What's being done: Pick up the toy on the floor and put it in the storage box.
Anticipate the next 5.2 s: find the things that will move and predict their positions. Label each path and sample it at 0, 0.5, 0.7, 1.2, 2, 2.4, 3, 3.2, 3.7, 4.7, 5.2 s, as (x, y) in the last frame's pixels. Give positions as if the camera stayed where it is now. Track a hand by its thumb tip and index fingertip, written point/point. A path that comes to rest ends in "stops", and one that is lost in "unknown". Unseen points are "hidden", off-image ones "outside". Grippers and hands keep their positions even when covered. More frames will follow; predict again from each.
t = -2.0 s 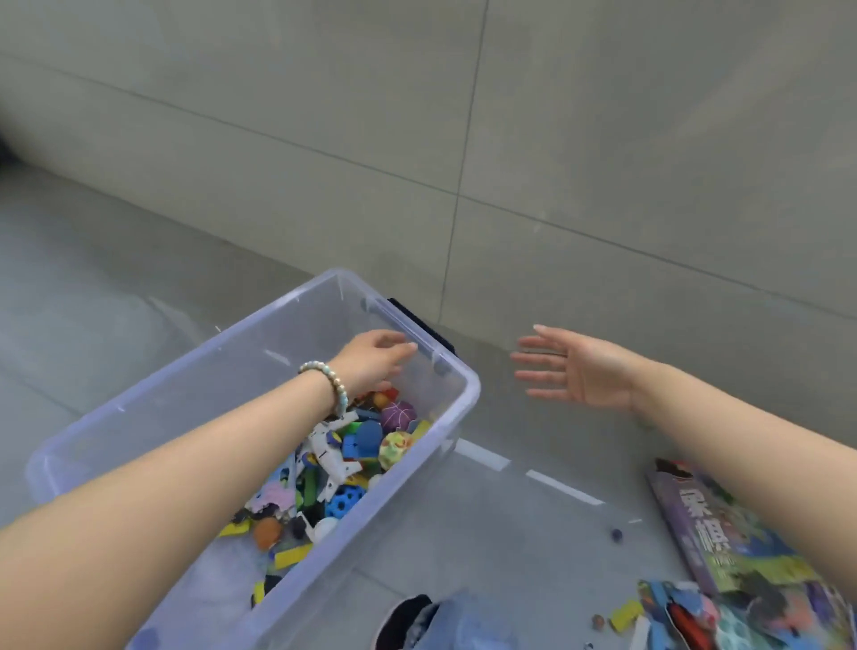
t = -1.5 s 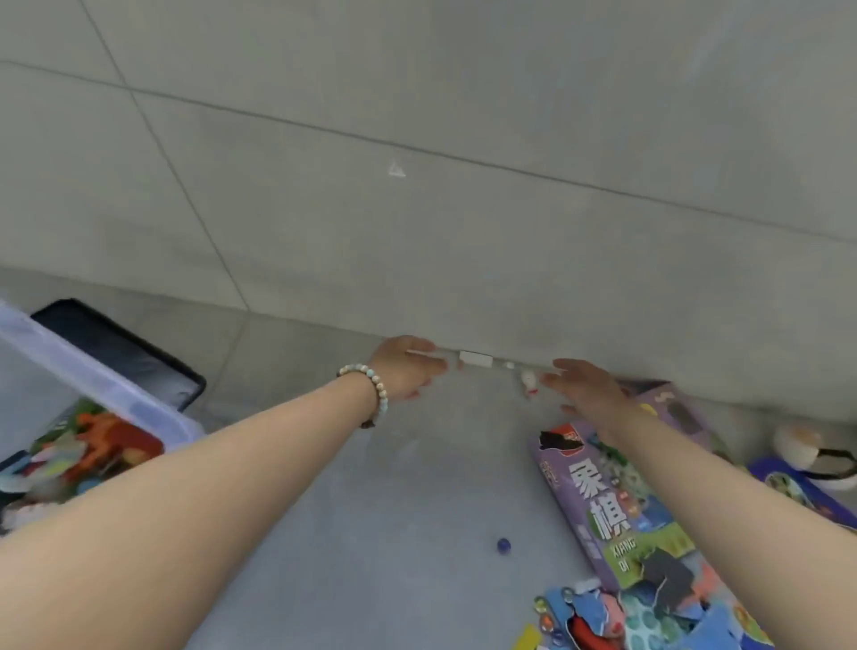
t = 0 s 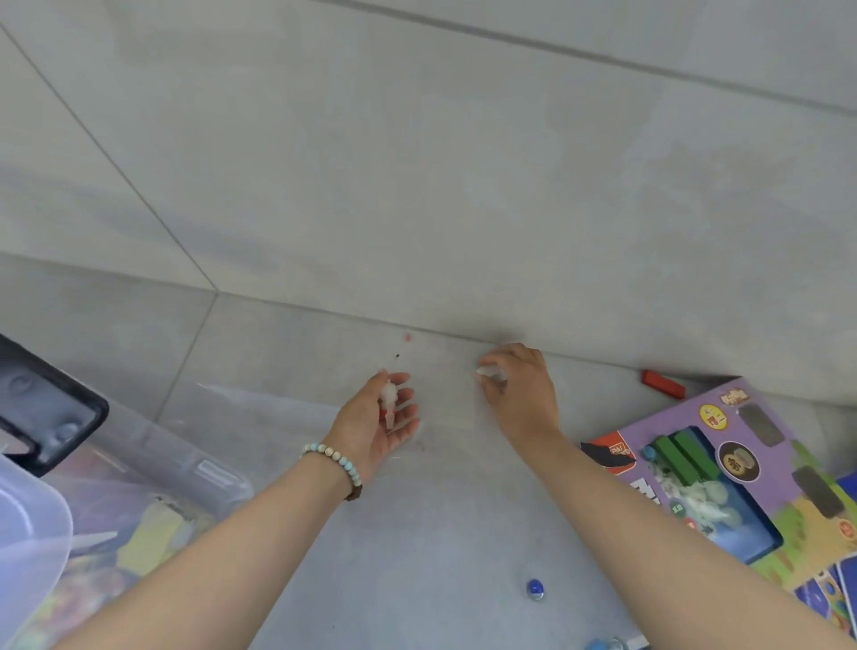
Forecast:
small white and pink figurine: (388, 398) (410, 404) (410, 407) (410, 411) (456, 417) (577, 442) (577, 465) (566, 462) hidden hidden hidden
white rectangular block: (487, 371) (508, 367) (495, 370) (403, 405) (448, 416) (504, 437) (596, 472) (580, 466) (535, 471) (429, 465) (430, 569)
small whitish marble: (528, 356) (528, 356) (528, 356) (528, 356) (549, 415) (560, 449) (555, 471) (544, 465) hidden hidden hidden
bunch of green blocks: (686, 457) (686, 457) (686, 457) (686, 457) (686, 457) (676, 459) (662, 461) (658, 459) (537, 448) (450, 433) (451, 531)
left hand: (388, 372)/(412, 380) (409, 378)/(433, 387) (406, 380)/(431, 388) (393, 363)/(424, 389) (439, 365)/(479, 388) (566, 390)/(584, 426) (565, 411)/(586, 452) (553, 409)/(577, 444) (521, 401)/(557, 426) (436, 390)/(473, 411) (442, 474)/(472, 509)
right hand: (487, 376)/(479, 366) (493, 375)/(522, 366) (496, 379)/(516, 367) (460, 408)/(458, 403) (510, 359)/(511, 357) (675, 430)/(684, 414) (642, 450)/(648, 441) (644, 451)/(649, 442) (623, 405)/(632, 393) (436, 451)/(450, 417) (522, 598)/(519, 583)

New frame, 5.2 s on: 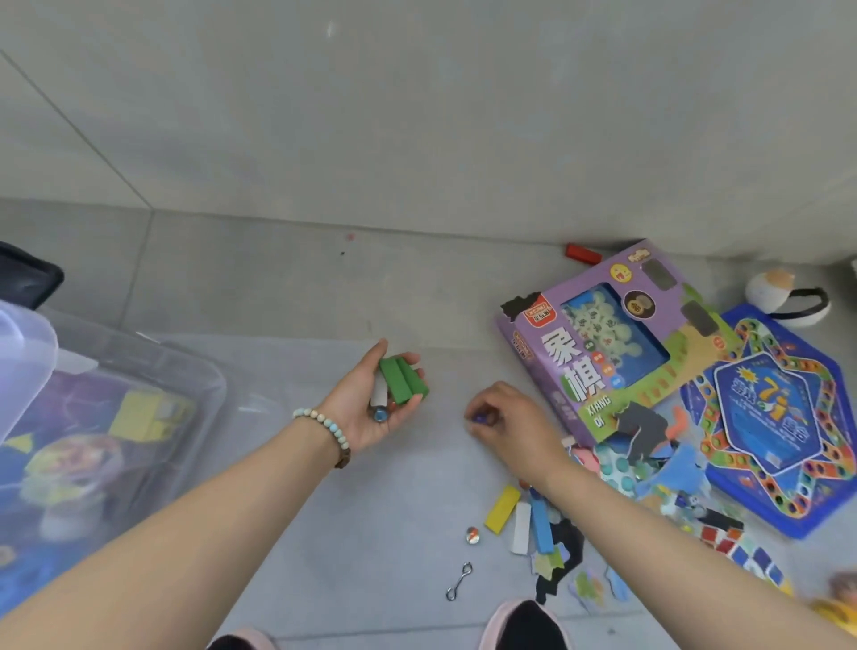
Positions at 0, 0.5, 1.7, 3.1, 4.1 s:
white rectangular block: (379, 390) (380, 485) (360, 555) (349, 580) (342, 567)
bunch of green blocks: (402, 378) (408, 480) (391, 551) (378, 574) (371, 562)
dark blue marble: (481, 418) hidden hidden (488, 560) hidden
left hand: (391, 338)/(418, 359) (399, 427)/(428, 457) (387, 491)/(415, 523) (372, 519)/(400, 551) (367, 506)/(394, 535)
right hand: (470, 431)/(466, 420) (471, 543)/(475, 523) (530, 486)/(532, 475) (440, 548)/(458, 530) (506, 463)/(530, 458)

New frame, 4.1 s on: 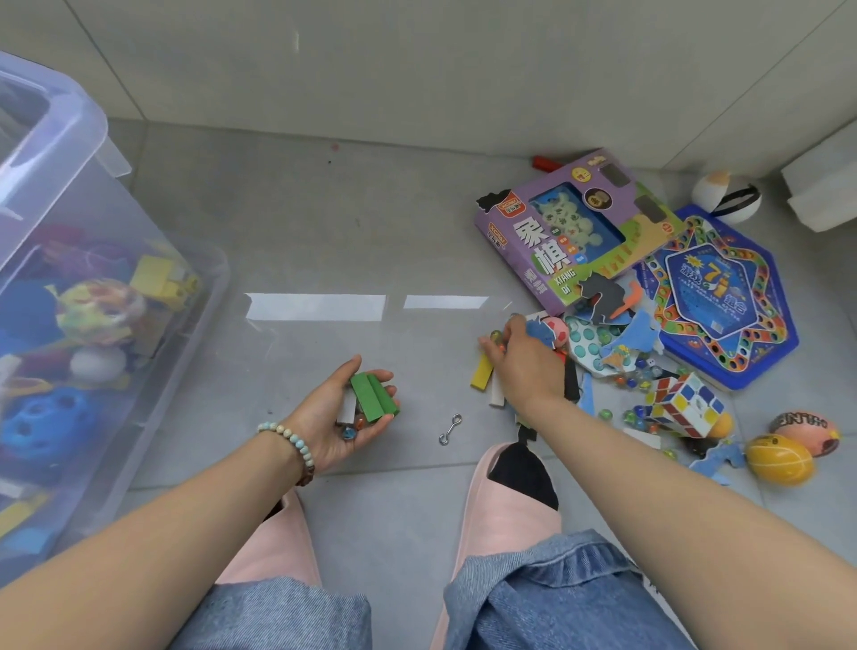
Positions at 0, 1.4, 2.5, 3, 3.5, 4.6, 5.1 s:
bunch of green blocks: (372, 395) outside hidden hidden hidden hidden hidden
small black puzzle piece: (493, 200) (493, 200) (493, 200) (493, 200) (493, 198) (476, 253) (462, 287)
left hand: (366, 358)/(391, 378) outside (437, 225)/(421, 224) (467, 238)/(457, 225) (481, 227)/(472, 225) (471, 267)/(476, 278) (461, 299)/(464, 311)
right hand: (487, 331)/(508, 331) outside (564, 247)/(552, 245) (536, 226)/(538, 211) (528, 235)/(535, 217) (540, 346)/(539, 304) (518, 352)/(528, 311)

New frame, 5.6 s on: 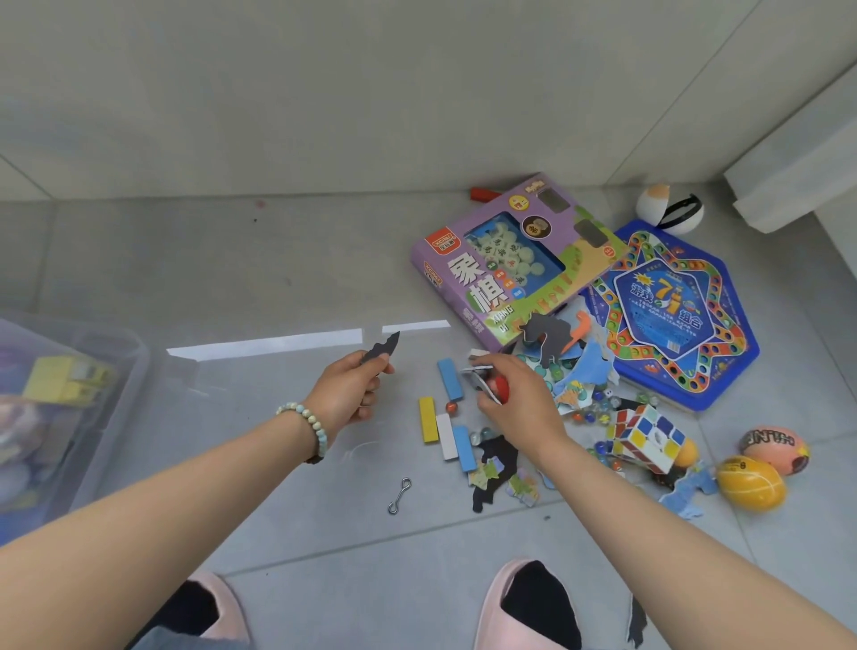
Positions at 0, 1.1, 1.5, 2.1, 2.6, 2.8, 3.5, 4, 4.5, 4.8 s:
red rectangular block: (498, 387) outside hidden hidden hidden hidden hidden hidden hidden hidden
metal wire puzzle piece: (399, 496) (399, 496) (399, 496) (399, 496) (399, 496) (395, 492) (400, 450) hidden hidden hidden
green star-shaped puzzle piece: (485, 473) (485, 473) (485, 473) (485, 473) (485, 473) (488, 471) (487, 475) (394, 446) (381, 449) hidden
white rectangular block: (446, 436) (446, 436) (446, 436) (446, 436) (446, 436) (446, 436) (446, 436) (445, 429) (410, 437) (369, 447)
blue rectangular block: (465, 448) (465, 448) (465, 448) (465, 448) (465, 448) (465, 448) (465, 448) (459, 436) (428, 474) (386, 461)
left hand: (388, 357)/(390, 372) outside outside (401, 407)/(393, 396) (418, 489)/(410, 475) (407, 494)/(407, 468) (402, 447)/(413, 457) (383, 411)/(418, 433) (374, 416)/(409, 428) (364, 413)/(400, 422)
right hand: (479, 394)/(472, 361) outside outside (519, 459)/(526, 439) (487, 475)/(508, 458) (474, 480)/(497, 455) (491, 474)/(498, 469) (431, 442)/(458, 423) (404, 460)/(419, 435) (400, 441)/(407, 431)

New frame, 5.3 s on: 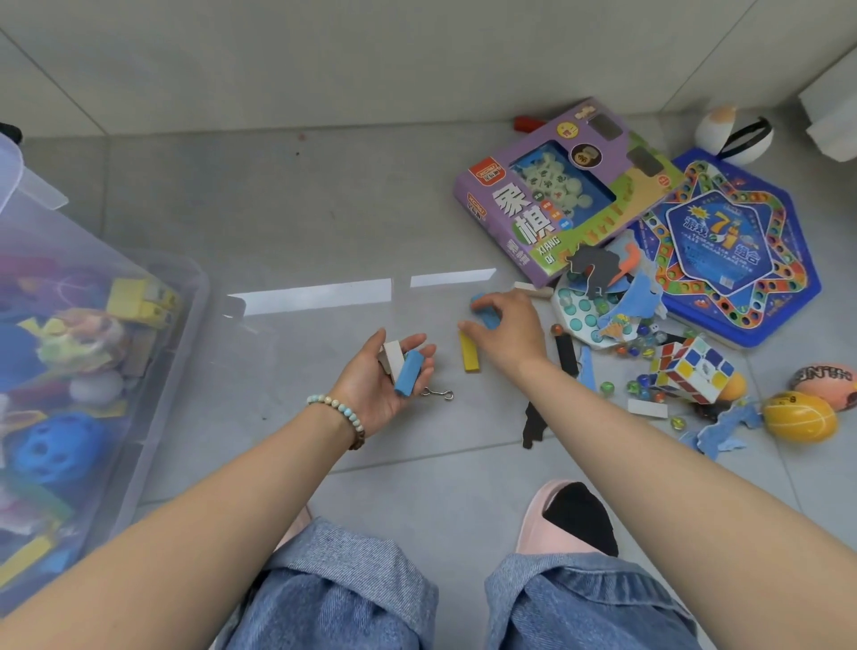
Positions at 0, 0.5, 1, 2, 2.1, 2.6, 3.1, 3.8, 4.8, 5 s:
metal wire puzzle piece: (437, 394) (437, 394) (437, 394) (435, 392) (433, 395) (427, 358) (475, 387) hidden hidden hidden
blue rectangular block: (408, 373) (404, 368) (407, 368) (387, 385) (389, 383) (446, 367) (476, 394) (474, 399) (444, 385) (438, 375)
blue rectangular block: (486, 312) (462, 308) (387, 342) (380, 370) (380, 369) (432, 351) (468, 375) (472, 378) (434, 373) (426, 363)
yellow rectangular block: (469, 350) (469, 350) (435, 357) (367, 373) (368, 374) (418, 357) (450, 378) (453, 379) (419, 376) (411, 367)
large black animal puzzle piece: (534, 423) (534, 423) (534, 423) (534, 423) (534, 423) (534, 423) (534, 423) (507, 378) (501, 361) (501, 361)
left hand: (385, 332)/(426, 341) (377, 331)/(415, 333) (381, 317)/(414, 319) (367, 325)/(392, 347) (368, 326)/(396, 345) (420, 314)/(459, 325) (459, 337)/(496, 358) (465, 343)/(503, 357) (425, 337)/(460, 347) (418, 328)/(452, 336)
right hand: (460, 317)/(471, 303) (456, 316)/(470, 294) (404, 330)/(424, 320) (446, 397)/(449, 390) (446, 397)/(450, 394) (494, 354)/(496, 358) (537, 402)/(575, 389) (545, 356)/(550, 352) (522, 335)/(543, 301) (483, 325)/(493, 292)

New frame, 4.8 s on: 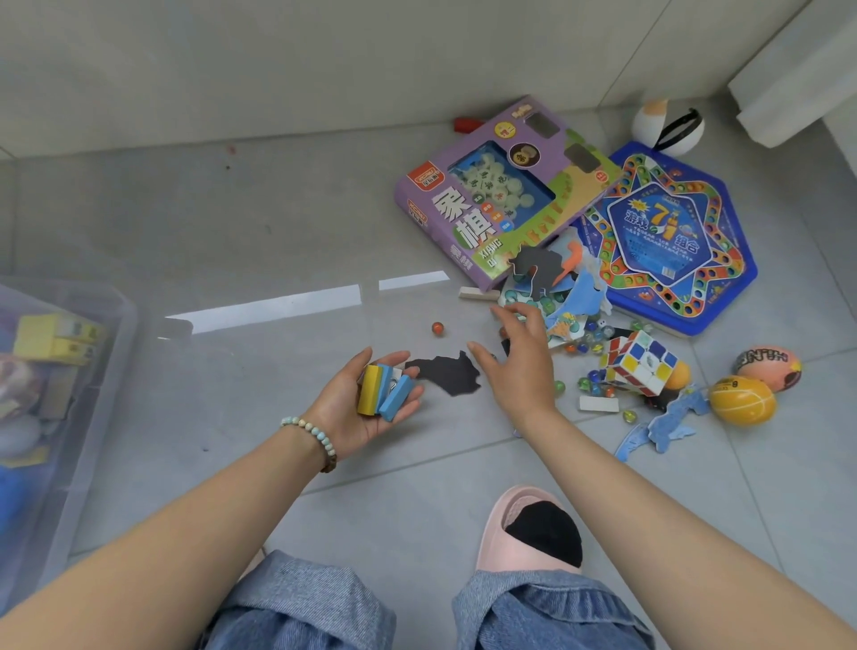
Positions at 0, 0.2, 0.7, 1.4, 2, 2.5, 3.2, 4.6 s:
blue rectangular block: (395, 398) (388, 388) (385, 383) (394, 385) (411, 392) (468, 409) (471, 414) (452, 406)
blue rectangular block: (383, 386) (374, 377) (372, 374) (380, 374) (399, 381) (459, 395) (461, 401) (447, 393)
yellow rectangular block: (370, 390) (361, 381) (359, 378) (367, 379) (384, 385) (444, 396) (447, 401) (435, 394)
orange marble: (438, 328) (438, 328) (480, 340) (542, 357) hidden hidden hidden hidden
yellow-green marble: (629, 417) (629, 417) (629, 417) (629, 417) (629, 417) (631, 416) (592, 434) hidden
left hand: (371, 351)/(407, 358) (363, 342)/(398, 348) (360, 340)/(394, 342) (369, 341)/(402, 345) (388, 345)/(423, 352) (455, 357)/(489, 371) (459, 363)/(490, 376) (454, 346)/(477, 369)
right hand: (470, 340)/(490, 304) (430, 334)/(438, 299) (518, 305)/(513, 310) (538, 324)/(536, 331) (515, 340)/(512, 352) (643, 426)/(647, 419) (615, 423)/(626, 418) (555, 373)/(565, 380)

